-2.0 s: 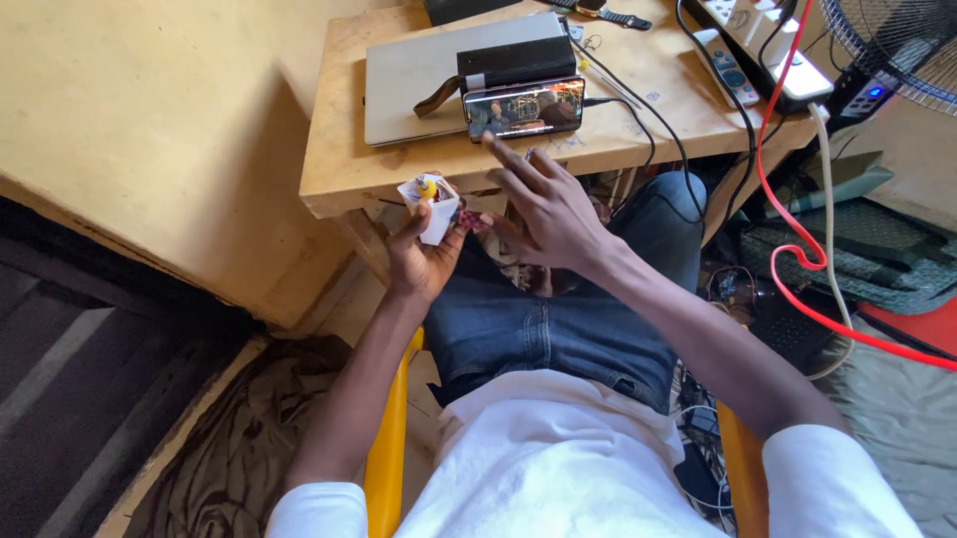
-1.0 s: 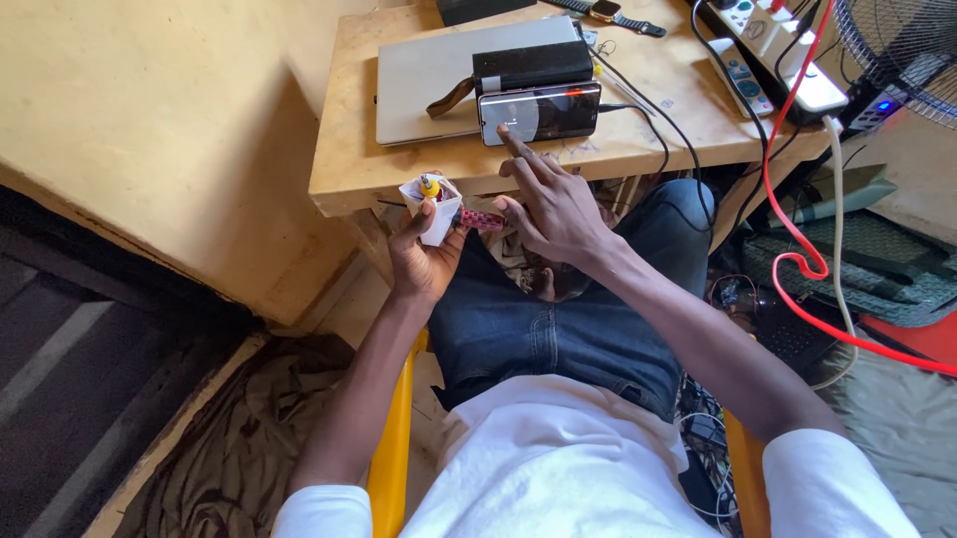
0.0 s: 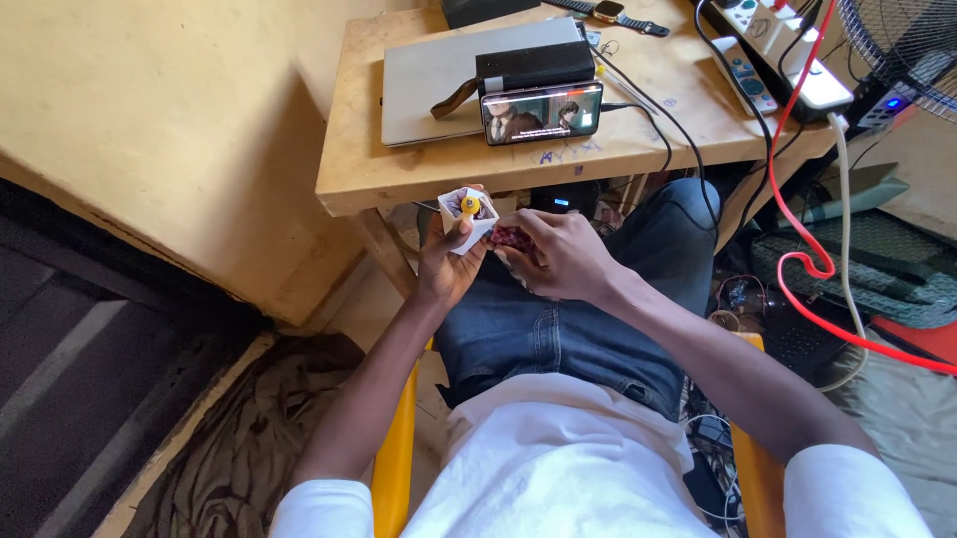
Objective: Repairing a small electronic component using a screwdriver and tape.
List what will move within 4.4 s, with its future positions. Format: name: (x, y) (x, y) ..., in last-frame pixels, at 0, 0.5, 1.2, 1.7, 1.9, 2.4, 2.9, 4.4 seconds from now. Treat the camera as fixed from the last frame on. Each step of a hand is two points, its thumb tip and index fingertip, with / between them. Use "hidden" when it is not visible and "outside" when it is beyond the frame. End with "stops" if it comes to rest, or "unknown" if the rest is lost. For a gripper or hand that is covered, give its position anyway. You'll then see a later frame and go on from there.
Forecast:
white plastic housing with yellow tip: (468, 218) (467, 218) (470, 225) (467, 222) (467, 221) (473, 218) (478, 210) (501, 176)
red-handled screwdriver: (510, 238) (509, 239) (510, 246) (509, 245) (508, 244) (515, 242) (519, 232) (545, 209)
left hand: (468, 224)/(473, 188) (468, 218)/(470, 190) (469, 247)/(474, 200) (466, 236)/(469, 196) (469, 233)/(472, 194) (472, 235)/(475, 192) (466, 228)/(472, 203) (443, 205)/(479, 187)
right hand: (504, 251)/(495, 223) (503, 249)/(492, 224) (503, 258)/(494, 238) (502, 255)/(493, 236) (504, 259)/(497, 234) (501, 255)/(499, 229) (511, 241)/(500, 218) (527, 213)/(526, 193)

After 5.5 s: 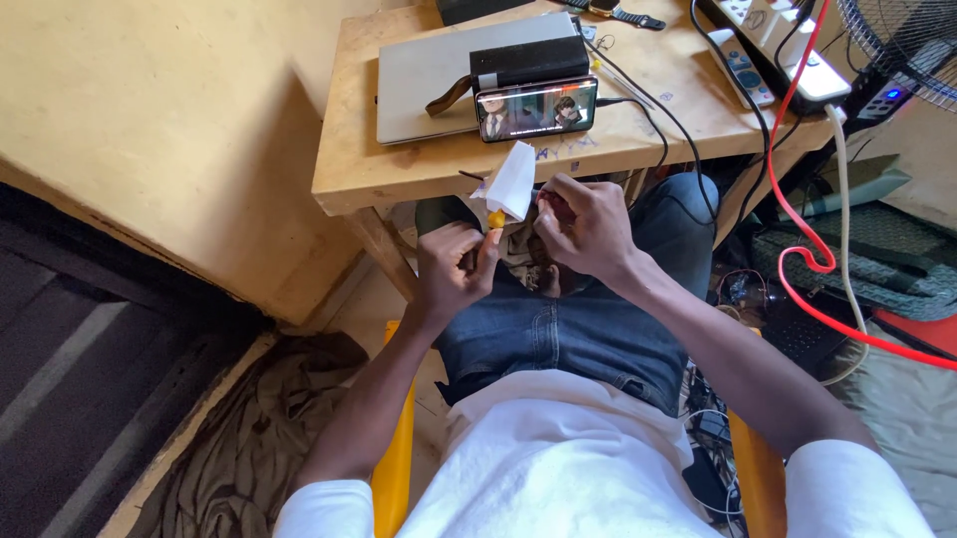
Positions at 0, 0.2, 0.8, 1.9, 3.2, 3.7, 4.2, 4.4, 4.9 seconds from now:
white plastic housing with yellow tip: (510, 184) (511, 195) (514, 286) (521, 192) (533, 258) (515, 190) (525, 262) (517, 243) (516, 211)
red-handled screwdriver: (549, 200) (550, 206) (553, 256) (566, 206) (567, 237) (558, 195) (557, 240) (558, 226) (557, 220)
left hand: (499, 231)/(481, 266) (500, 236)/(478, 272) (480, 224)/(469, 277) (485, 223)/(477, 253) (477, 226)/(474, 258) (472, 214)/(474, 258) (471, 210)/(476, 261) (475, 211)/(469, 261) (459, 211)/(467, 257)
right hand: (541, 202)/(543, 214) (543, 216)/(556, 223) (547, 264)/(551, 275) (552, 209)/(570, 220) (557, 239)/(580, 251) (552, 194)/(549, 209) (550, 246)/(558, 258) (550, 225)/(546, 242) (540, 235)/(557, 221)

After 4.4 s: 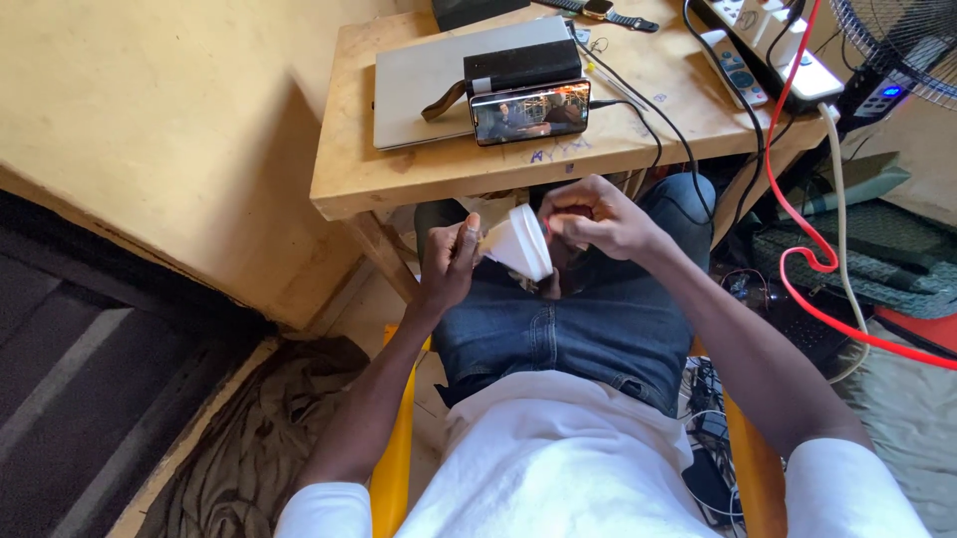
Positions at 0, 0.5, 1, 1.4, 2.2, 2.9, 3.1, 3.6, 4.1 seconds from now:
white plastic housing with yellow tip: (516, 244) (515, 212) (520, 249) (505, 197) (532, 267) (519, 196) (530, 211) (533, 254) (525, 194)
red-handled screwdriver: (556, 226) (555, 220) (560, 225) (563, 203) (571, 237) (567, 207) (570, 218) (574, 224) (568, 203)
left hand: (473, 212)/(468, 261) (457, 212)/(466, 257) (479, 214)/(479, 243) (453, 218)/(474, 249) (484, 232)/(490, 251) (465, 226)/(475, 258) (477, 227)/(486, 254) (480, 224)/(480, 259) (464, 222)/(477, 254)
right hand: (548, 225)/(544, 242) (539, 235)/(555, 221) (554, 236)/(558, 248) (549, 212)/(547, 220) (567, 239)/(563, 255) (558, 221)/(552, 208) (563, 233)/(579, 224) (570, 237)/(564, 249) (564, 230)/(567, 207)

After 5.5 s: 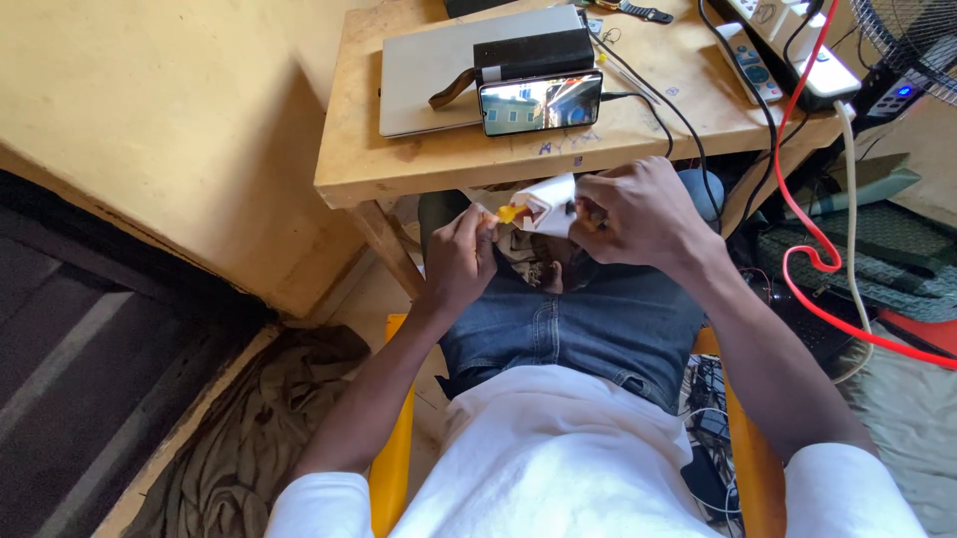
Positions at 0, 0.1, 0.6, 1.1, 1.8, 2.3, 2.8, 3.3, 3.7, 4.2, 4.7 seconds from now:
white plastic housing with yellow tip: (546, 206) (549, 237) (532, 208) (542, 185) (558, 239) (567, 220) (545, 176) (552, 232) (552, 187) stops
red-handled screwdriver: (583, 209) (588, 222) (580, 198) (585, 190) (595, 214) (607, 195) (596, 182) (597, 199) (607, 173) (597, 189) (597, 187)
left hand: (491, 217)/(492, 239) (492, 217)/(492, 236) (475, 214)/(489, 230) (515, 221)/(503, 224) (506, 227)/(511, 220) (515, 232)/(518, 229) (507, 223)/(507, 212) stops
right hand: (577, 226)/(601, 221) (569, 232)/(606, 230) (572, 193)/(570, 213) (580, 196)/(588, 203) (578, 220)/(633, 225) (597, 194)/(594, 215) (581, 180)/(580, 185) (580, 208)/(575, 218) (581, 179)/(575, 186) (580, 200)/(583, 190) (577, 198)/(581, 200)

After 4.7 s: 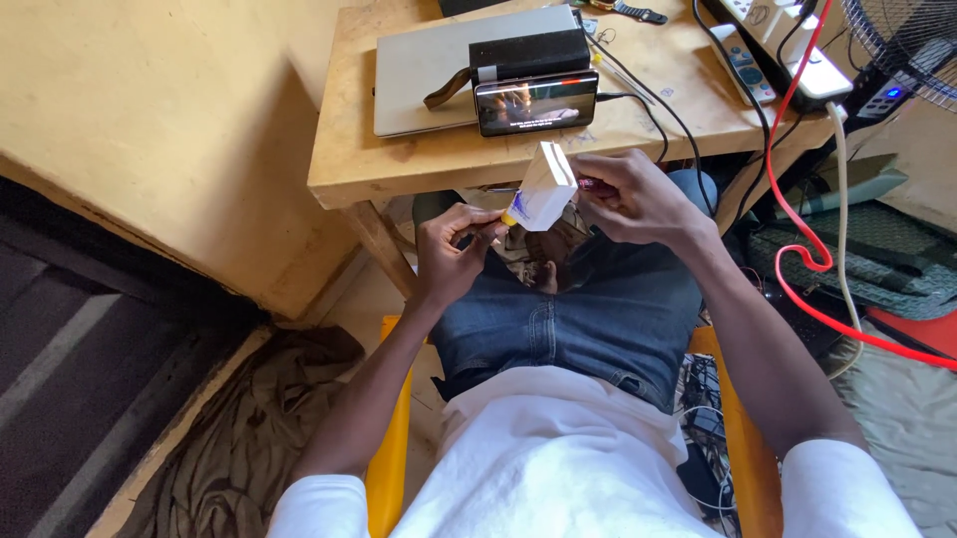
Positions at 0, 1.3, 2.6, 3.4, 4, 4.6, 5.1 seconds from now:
white plastic housing with yellow tip: (541, 188) (539, 190) (542, 191) (530, 198) (532, 253) (537, 206) (535, 185)
red-handled screwdriver: (594, 187) (589, 195) (586, 189) (580, 209) (576, 224) (588, 191) (592, 184)
right hand: (573, 198)/(578, 200) (557, 199)/(573, 208) (556, 218)/(560, 188) (556, 198)/(557, 202) (562, 242)/(550, 224) (565, 209)/(563, 182) (563, 194)/(567, 176)

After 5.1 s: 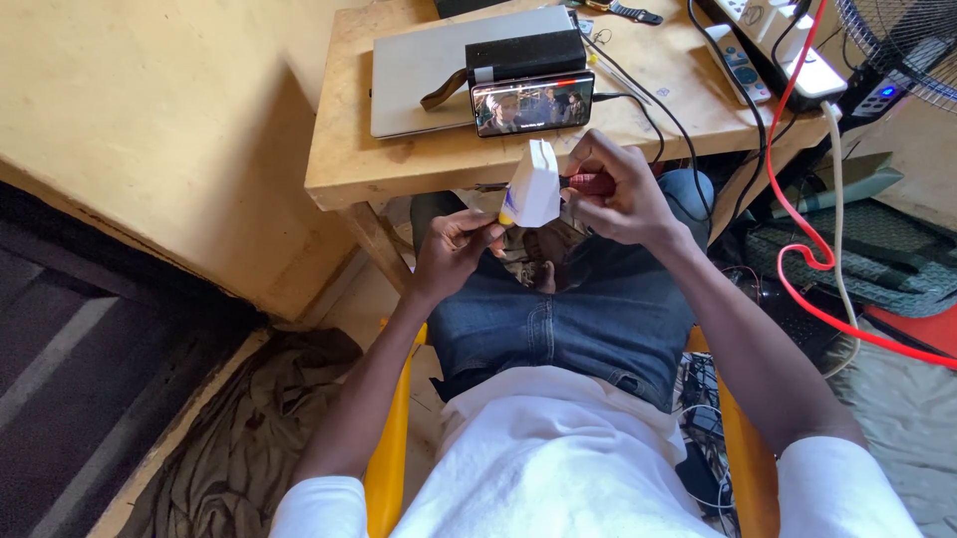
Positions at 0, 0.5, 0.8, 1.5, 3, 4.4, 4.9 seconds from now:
white plastic housing with yellow tip: (532, 185) (542, 189) (533, 231) (537, 201) (568, 244) (547, 200) (564, 245)
red-handled screwdriver: (589, 184) (587, 192) (575, 211) (595, 185) (615, 199) (588, 198) (606, 212)
left hand: (499, 229)/(506, 214) (512, 233)/(516, 228) (485, 211)/(491, 210) (503, 228)/(506, 222) (523, 250)/(505, 253) (513, 233)/(497, 242) (519, 248)/(504, 257)
right hand: (561, 194)/(564, 176) (571, 207)/(573, 186) (561, 230)/(560, 217) (565, 201)/(570, 184) (587, 227)/(585, 214) (580, 208)/(579, 201) (585, 210)/(588, 211)

